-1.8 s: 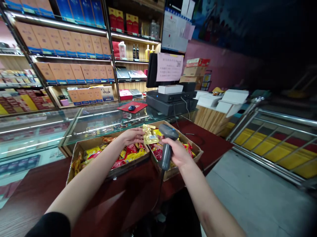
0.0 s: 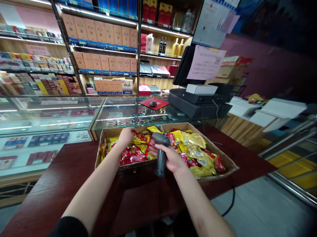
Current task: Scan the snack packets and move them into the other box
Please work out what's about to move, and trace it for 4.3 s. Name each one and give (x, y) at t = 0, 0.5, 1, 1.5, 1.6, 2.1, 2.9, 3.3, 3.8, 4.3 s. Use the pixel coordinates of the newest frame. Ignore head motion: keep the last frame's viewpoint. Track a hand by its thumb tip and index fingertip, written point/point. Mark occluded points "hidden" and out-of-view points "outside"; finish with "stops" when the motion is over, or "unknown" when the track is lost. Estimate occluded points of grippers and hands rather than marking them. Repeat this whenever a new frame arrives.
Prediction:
gray barcode scanner: (161, 147) (160, 142) (160, 140) (155, 167) (152, 172) (151, 172) (150, 172) (171, 155) (224, 145) (200, 139)
red snack packet: hidden (145, 137) (147, 138) (143, 136) (143, 135) (143, 136) (143, 138) (149, 139) (200, 137) hidden
left hand: (134, 133)/(137, 134) (142, 133)/(140, 133) (145, 134)/(146, 133) (143, 134)/(141, 133) (143, 134)/(141, 132) (143, 135)/(141, 134) (143, 137)/(141, 136) (148, 137)/(147, 135) (197, 133)/(195, 133) (167, 131)/(165, 130)
right hand: (156, 146)/(156, 142) (155, 141)/(153, 138) (155, 141)/(153, 136) (146, 167)/(147, 170) (144, 172)/(145, 178) (143, 174)/(145, 181) (142, 173)/(145, 182) (163, 157)/(163, 152) (216, 145)/(214, 141) (191, 135)/(192, 133)

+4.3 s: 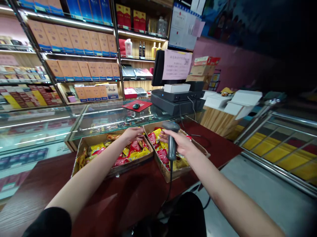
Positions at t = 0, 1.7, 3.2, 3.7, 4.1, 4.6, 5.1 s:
gray barcode scanner: (171, 134) (131, 146) (125, 174) (126, 174) (144, 148) (194, 132) (158, 137)
yellow snack packet: hidden (121, 147) (122, 142) (122, 142) (129, 142) (178, 132) (182, 142)
left hand: (146, 131)/(144, 130) (121, 150)/(121, 147) (121, 145)/(122, 141) (121, 145)/(122, 142) (128, 143)/(130, 140) (177, 132)/(175, 130) (136, 133)/(135, 133)
right hand: (164, 131)/(165, 130) (125, 150)/(124, 146) (116, 180)/(121, 185) (117, 179)/(119, 185) (137, 152)/(137, 146) (186, 133)/(185, 131) (152, 138)/(151, 136)

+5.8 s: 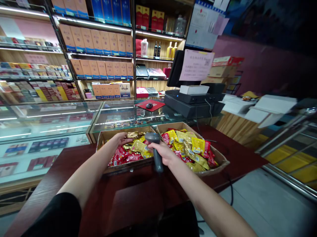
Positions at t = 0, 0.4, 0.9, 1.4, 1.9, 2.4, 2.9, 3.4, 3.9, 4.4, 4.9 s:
gray barcode scanner: (155, 144) (153, 145) (151, 140) (144, 136) (143, 161) (143, 164) (143, 164) (166, 141) (203, 128) (160, 136) (149, 140)
shiny gold snack packet: (132, 135) (139, 143) (139, 144) (138, 148) (134, 140) (135, 141) (135, 142) (149, 139) (181, 137) hidden hidden
left hand: (130, 135)/(130, 134) (137, 144)/(138, 142) (138, 143)/(136, 141) (137, 142)/(137, 141) (134, 138)/(133, 136) (135, 139)/(132, 136) (135, 139)/(133, 136) (150, 138)/(148, 138) (177, 123)/(174, 124) (143, 138)/(141, 137) (138, 150)/(135, 152)
right hand: (148, 146)/(148, 143) (147, 147)/(146, 143) (145, 144)/(144, 140) (141, 139)/(139, 136) (134, 163)/(137, 165) (135, 166)/(137, 172) (136, 166)/(138, 173) (161, 142)/(159, 139) (196, 127)/(195, 125) (154, 137)/(154, 137) (144, 143)/(144, 144)

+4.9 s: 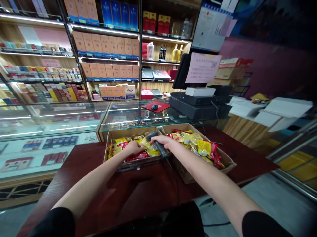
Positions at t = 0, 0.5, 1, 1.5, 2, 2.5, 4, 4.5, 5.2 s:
gray barcode scanner: (156, 140) (157, 139) (152, 143) (144, 161) (143, 161) (144, 161) (199, 130) (154, 135) (151, 139)
pale yellow snack packet: (145, 143) (144, 134) (140, 134) (141, 137) (141, 138) (141, 138) hidden hidden hidden
left hand: (145, 149)/(142, 151) (143, 134)/(143, 130) (138, 132)/(139, 132) (139, 135)/(138, 134) (139, 136)/(138, 135) (139, 136)/(139, 135) (169, 121)/(169, 124) (137, 134)/(136, 135) (136, 147)/(135, 143)
right hand: (151, 143)/(151, 143) (154, 138)/(152, 134) (148, 142)/(148, 140) (137, 164)/(139, 170) (136, 163)/(139, 170) (136, 163)/(139, 171) (193, 127)/(194, 126) (149, 135)/(150, 135) (146, 138)/(147, 138)

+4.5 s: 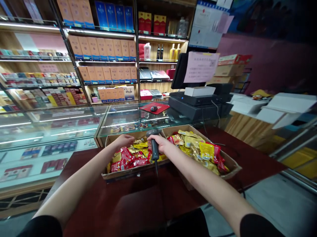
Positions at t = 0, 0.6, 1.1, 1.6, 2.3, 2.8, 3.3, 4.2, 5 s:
gray barcode scanner: (154, 140) (150, 144) (150, 141) (153, 146) (158, 155) (152, 171) (153, 170) (163, 157) (202, 128)
shiny gold snack packet: hidden (138, 144) (138, 145) (144, 142) (146, 143) (145, 144) (144, 144) (148, 145) (184, 136)
left hand: (136, 139)/(135, 140) (135, 152)/(135, 148) (137, 148)/(138, 142) (142, 140)/(138, 135) (144, 143)/(142, 144) (144, 142)/(143, 142) (144, 142)/(143, 141) (147, 143)/(146, 144) (184, 127)/(182, 128)

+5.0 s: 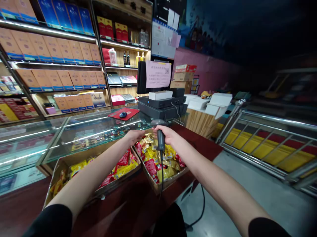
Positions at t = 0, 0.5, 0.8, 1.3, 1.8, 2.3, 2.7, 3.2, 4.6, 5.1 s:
gray barcode scanner: (160, 130) (134, 140) (121, 150) (95, 172) (114, 164) (119, 165) (109, 184) (102, 194) (134, 150) (176, 154)
red snack packet: hidden hidden hidden hidden (97, 168) (99, 154) (100, 154) (100, 157) (119, 153) (162, 164)
left hand: (146, 131)/(145, 132) (114, 140)/(112, 139) (91, 162)/(91, 159) (84, 183)/(83, 179) (97, 158)/(98, 160) (103, 156)/(102, 155) (101, 157)/(102, 156) (101, 159)/(102, 157) (119, 152)/(121, 150) (158, 155)/(158, 156)
right hand: (154, 130)/(154, 129) (129, 140)/(128, 140) unknown

